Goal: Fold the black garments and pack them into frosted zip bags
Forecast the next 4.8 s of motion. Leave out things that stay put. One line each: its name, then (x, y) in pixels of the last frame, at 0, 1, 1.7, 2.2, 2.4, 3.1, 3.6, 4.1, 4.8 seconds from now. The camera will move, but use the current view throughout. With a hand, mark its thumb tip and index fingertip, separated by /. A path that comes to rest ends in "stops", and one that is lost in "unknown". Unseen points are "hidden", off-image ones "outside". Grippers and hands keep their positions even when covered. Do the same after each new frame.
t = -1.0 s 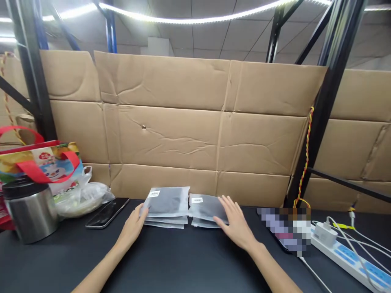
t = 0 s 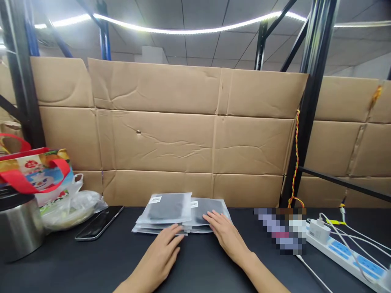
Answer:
left hand: (178, 250)/(187, 238) (180, 267)/(191, 247) stops
right hand: (213, 227)/(203, 217) (192, 258)/(186, 248) (194, 259)/(186, 245) stops

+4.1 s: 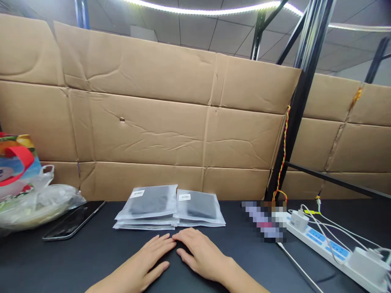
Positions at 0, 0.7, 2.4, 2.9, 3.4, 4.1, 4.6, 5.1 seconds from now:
frosted zip bag: (198, 207) (198, 207) (180, 253) (164, 257) (163, 266) (156, 275) (40, 291) outside
black garment: hidden hidden hidden hidden (177, 287) outside (178, 292) (183, 285)
left hand: (166, 265)/(178, 244) (165, 266)/(178, 244) outside/(163, 291) unknown
right hand: (179, 254)/(172, 241) (179, 253)/(172, 240) (179, 278)/(175, 284) (190, 274)/(183, 276) (178, 292)/(169, 276) outside outside (219, 246)/(214, 245)

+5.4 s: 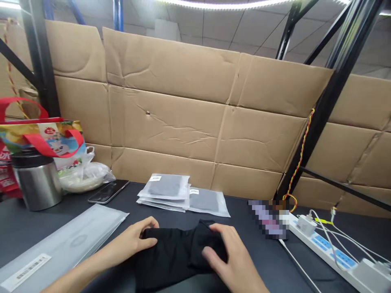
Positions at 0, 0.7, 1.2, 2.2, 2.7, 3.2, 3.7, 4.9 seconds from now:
frosted zip bag: (206, 201) (206, 201) (206, 201) (206, 195) (212, 191) (196, 205) (191, 210) (194, 197)
black garment: (180, 254) (183, 254) (191, 261) (192, 234) stops
left hand: (158, 238)/(157, 234) (152, 227)/(153, 229) (131, 261)/(137, 249) (156, 233)/(167, 213) (165, 223)/(170, 204) (170, 221)/(174, 225) (162, 226)/(172, 229) unknown
right hand: (211, 249)/(210, 231) (226, 232)/(225, 227) (238, 246)/(237, 246) (214, 210)/(203, 198) (228, 195)/(216, 192) (178, 221)/(175, 212) (214, 208)/(211, 210) (207, 221)/(195, 211)

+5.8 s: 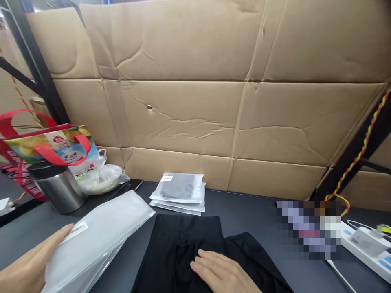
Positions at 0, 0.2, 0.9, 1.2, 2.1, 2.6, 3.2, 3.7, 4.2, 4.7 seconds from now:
frosted zip bag: (179, 187) (179, 187) (179, 187) (179, 187) (179, 187) (179, 187) (179, 187) (179, 187) (179, 187) (186, 198)
black garment: (197, 265) (195, 264) (197, 272) (205, 256) (209, 265) (202, 257) (186, 274) (191, 259) stops
right hand: outside/(194, 266) outside/(193, 265) (222, 292)/(197, 251) (238, 253)/(229, 230) (291, 255)/(283, 249) (263, 243)/(259, 243) (227, 250)/(218, 241) (217, 264)/(212, 240) (207, 217)/(205, 200) (215, 197)/(203, 191)

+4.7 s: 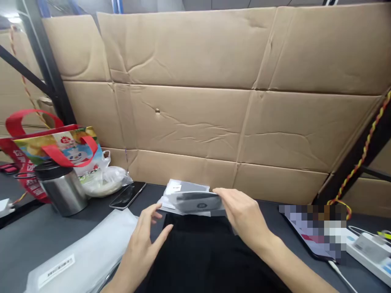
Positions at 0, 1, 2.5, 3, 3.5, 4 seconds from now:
frosted zip bag: (195, 201) (210, 250) (196, 208) (153, 227) (93, 253) (93, 253)
black garment: hidden hidden (236, 238) (212, 268) (211, 274) (217, 268)
left hand: (169, 226)/(165, 206) (173, 244)/(169, 237) (180, 214)/(193, 210) unknown
right hand: (225, 200)/(212, 194) (243, 232)/(239, 236) (269, 249)/(250, 226) outside/(215, 271) outside/(211, 265) (234, 279)/(223, 251)

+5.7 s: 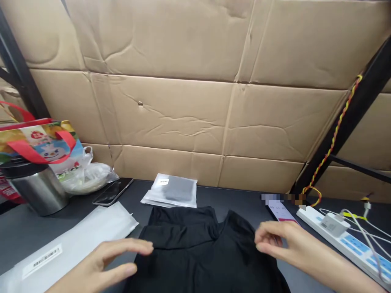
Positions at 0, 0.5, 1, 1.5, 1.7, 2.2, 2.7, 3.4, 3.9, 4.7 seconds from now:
frosted zip bag: (172, 190) (172, 190) (172, 190) (166, 190) (166, 188) (173, 212) (173, 234) (193, 228) (189, 232) (196, 242)
black garment: (202, 259) (189, 249) (185, 257) stops
left hand: (126, 268)/(136, 250) (152, 207)/(155, 207) (172, 246)/(178, 220) (174, 246)/(178, 220) (175, 246)/(178, 220) (149, 218)/(147, 202) (160, 223)/(161, 222) (158, 219)/(152, 215) (162, 234)/(160, 223) (170, 233)/(181, 241)
right hand: (262, 246)/(260, 254) (218, 205)/(217, 210) (227, 255)/(231, 228) (176, 207)/(175, 189) (177, 197)/(170, 186) (205, 202)/(198, 208) (188, 225)/(184, 214) (234, 221)/(230, 214) (213, 241)/(203, 232) unknown

